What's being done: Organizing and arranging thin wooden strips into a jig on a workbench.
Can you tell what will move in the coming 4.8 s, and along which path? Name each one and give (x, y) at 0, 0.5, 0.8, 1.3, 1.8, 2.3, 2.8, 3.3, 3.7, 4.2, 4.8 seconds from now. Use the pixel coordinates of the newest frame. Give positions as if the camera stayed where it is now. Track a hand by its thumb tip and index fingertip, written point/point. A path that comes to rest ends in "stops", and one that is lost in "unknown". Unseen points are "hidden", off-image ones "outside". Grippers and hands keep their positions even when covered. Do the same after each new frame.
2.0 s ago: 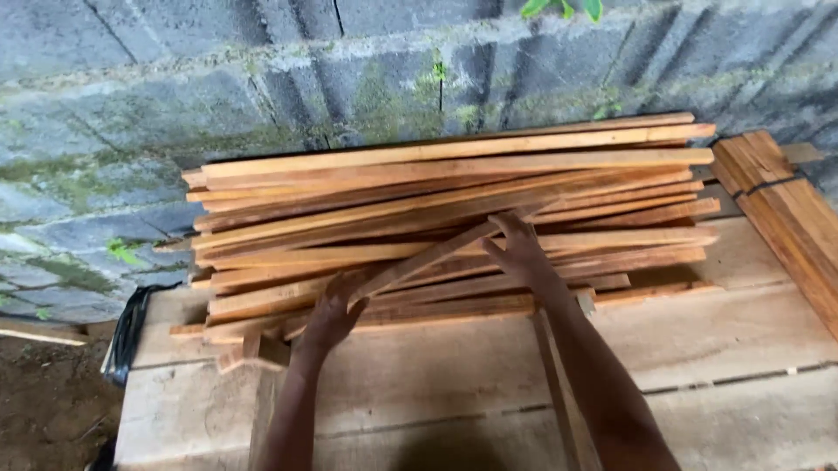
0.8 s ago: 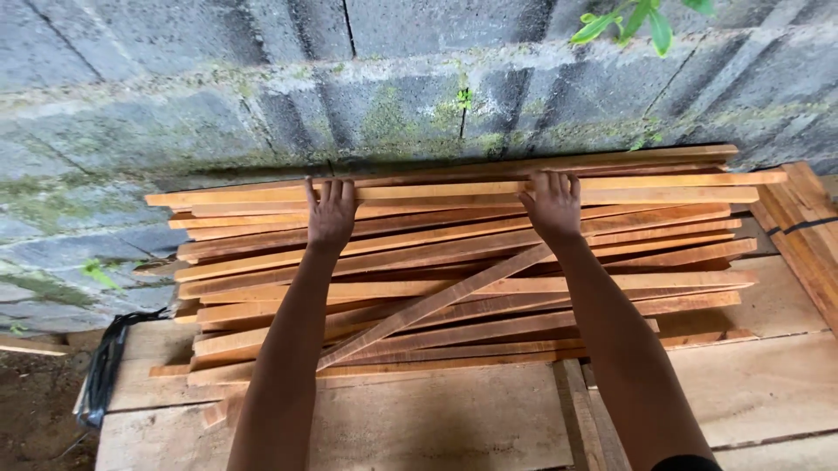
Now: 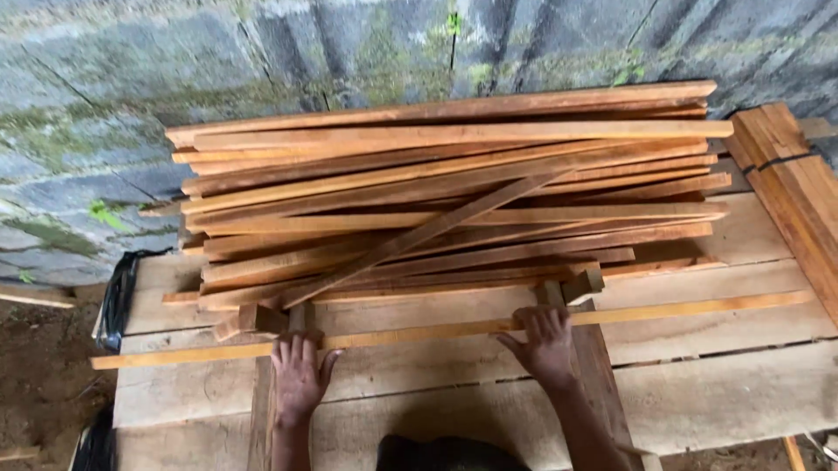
light orange wooden strip: (452, 328) (435, 323) (431, 325) (425, 337) (432, 341) (440, 360) (452, 368) (455, 371) (452, 369) (457, 395) (452, 423)
left hand: (341, 351)/(319, 336) (356, 340)/(338, 324) (355, 339)/(345, 319) (359, 341)/(343, 325) (349, 344)/(344, 328) (343, 365)/(342, 353) (351, 354)/(343, 353) (355, 361)/(350, 344) (353, 360)/(343, 353) (357, 386)/(350, 370) (354, 417)/(349, 399)
right hand: (494, 332)/(517, 318) (477, 333)/(495, 312) (474, 330)/(493, 308) (477, 330)/(491, 311) (492, 331)/(498, 312) (495, 344)/(505, 338) (502, 348)/(509, 336) (511, 349)/(517, 346) (508, 351)/(510, 335) (518, 371)/(518, 361) (515, 396)/(516, 370)

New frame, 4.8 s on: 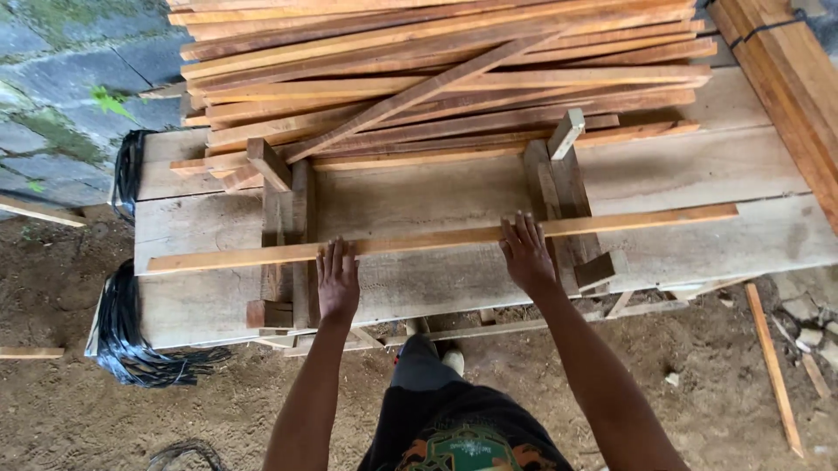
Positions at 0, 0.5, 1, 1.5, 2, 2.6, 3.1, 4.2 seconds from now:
light orange wooden strip: (443, 238) (443, 238) (440, 254) (448, 240) (447, 265) (450, 274) (442, 269) (444, 279)
left hand: (358, 260)/(353, 245) (361, 244)/(362, 238) (354, 269)/(354, 252) (356, 247)/(353, 242) (361, 272)/(355, 258) (368, 290)/(359, 274) (431, 293)/(428, 269) (356, 260)/(331, 280)
right hand: (501, 242)/(502, 219) (504, 238)/(502, 223) (511, 259)/(509, 242) (509, 237)/(509, 226) (513, 258)/(507, 253) (514, 280)/(520, 260) (439, 295)/(431, 271) (527, 233)/(548, 232)

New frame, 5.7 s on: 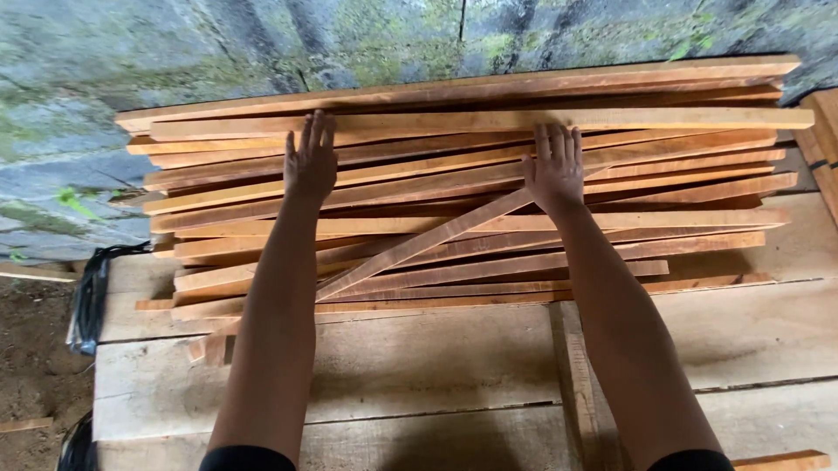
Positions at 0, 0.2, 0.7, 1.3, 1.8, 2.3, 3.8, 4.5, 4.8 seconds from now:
light orange wooden strip: (474, 122) (470, 119) (465, 151) (458, 287) (436, 353) (441, 355) (443, 357) (438, 373) (439, 379)
left hand: (333, 157)/(329, 120) (333, 146)/(323, 105) (317, 160)/(311, 138) (327, 296)/(330, 286) (328, 353)/(324, 353) (329, 364)/(337, 355) (357, 362)/(347, 341) (357, 392)/(359, 364) (356, 397)/(358, 369)
right hand: (522, 154)/(538, 119) (516, 138)/(534, 105) (536, 160)/(543, 139) (522, 280)/(537, 265) (506, 357)/(529, 356) (499, 360)/(511, 350) (497, 360)/(500, 336) (514, 382)/(512, 354) (515, 393)/(513, 366)

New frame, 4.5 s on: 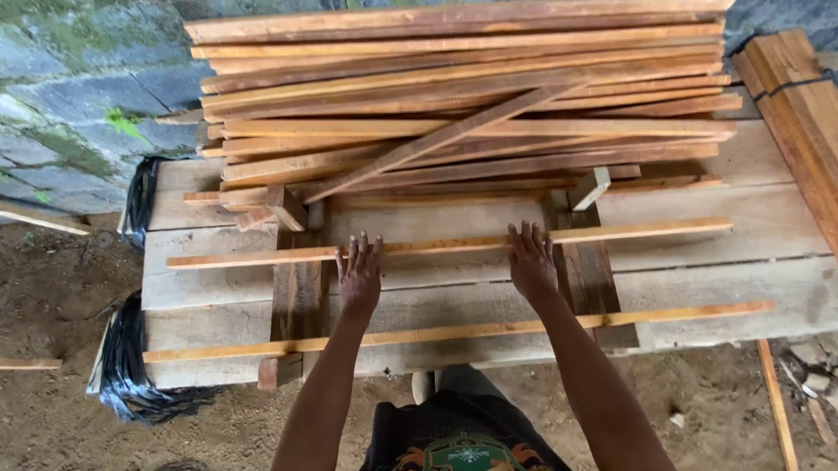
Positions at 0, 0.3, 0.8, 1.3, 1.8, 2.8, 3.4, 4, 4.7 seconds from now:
light orange wooden strip: (448, 245) (449, 248) (451, 253) (451, 258) (448, 274) (451, 285) (451, 294) (457, 305) (457, 321)
left hand: (379, 267)/(382, 237) (378, 271)/(381, 242) (375, 262)/(384, 249) (378, 271)/(381, 259) (383, 284)/(380, 280) (381, 294)/(375, 278) (384, 303)/(374, 291) (385, 301)/(375, 303) (385, 300)/(377, 318)
right hand: (511, 251)/(509, 225) (512, 257)/(511, 229) (508, 251)/(509, 237) (510, 258)/(510, 242) (506, 273)/(514, 269) (514, 284)/(518, 268) (516, 290)/(524, 282) (520, 289)/(530, 295) (522, 286)/(528, 299)

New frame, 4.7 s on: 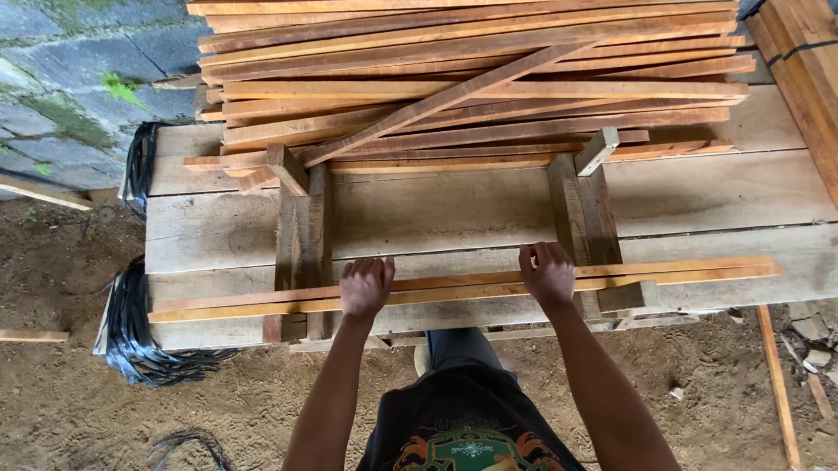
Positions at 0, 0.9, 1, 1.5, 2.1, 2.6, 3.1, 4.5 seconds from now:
left hand: (390, 260)/(382, 278) (399, 276)/(380, 298) (392, 273)/(380, 284) (389, 267)/(383, 282) (395, 274)/(381, 294) (398, 278)/(377, 287) (371, 186)/(369, 185) (333, 103)/(329, 89)
right hand: (527, 248)/(532, 260) (505, 264)/(530, 286) (509, 260)/(528, 285) (523, 253)/(537, 270) (520, 266)/(535, 280) (525, 244)/(526, 246) (517, 140)/(517, 143) (531, 83)/(531, 78)

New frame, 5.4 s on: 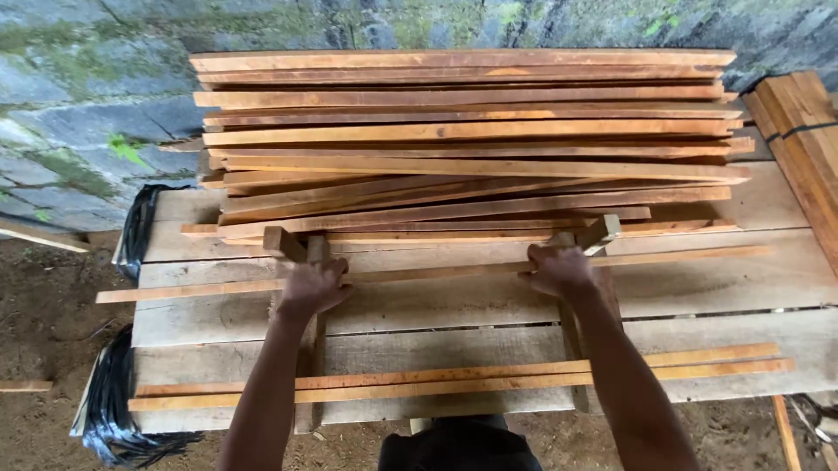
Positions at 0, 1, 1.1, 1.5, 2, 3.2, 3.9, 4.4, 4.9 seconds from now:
reddish brown wooden strip: (439, 272) (449, 276) (454, 274) (450, 274) (454, 283) (451, 313) (453, 318) (458, 318) (451, 328)
left hand: (352, 286)/(341, 268) (367, 279)/(368, 264) (389, 296)/(374, 263) (385, 283)/(366, 272) (374, 290)/(369, 269) (371, 325)/(367, 313) (372, 328)/(373, 315) (382, 328)/(375, 309) (384, 337)/(380, 326)
right hand: (523, 274)/(537, 260) (520, 280)/(517, 259) (504, 291)/(516, 254) (501, 279)/(517, 268) (515, 282)/(518, 259) (519, 313)/(528, 295) (516, 318)/(526, 310) (510, 325)/(518, 307) (510, 333)/(520, 326)

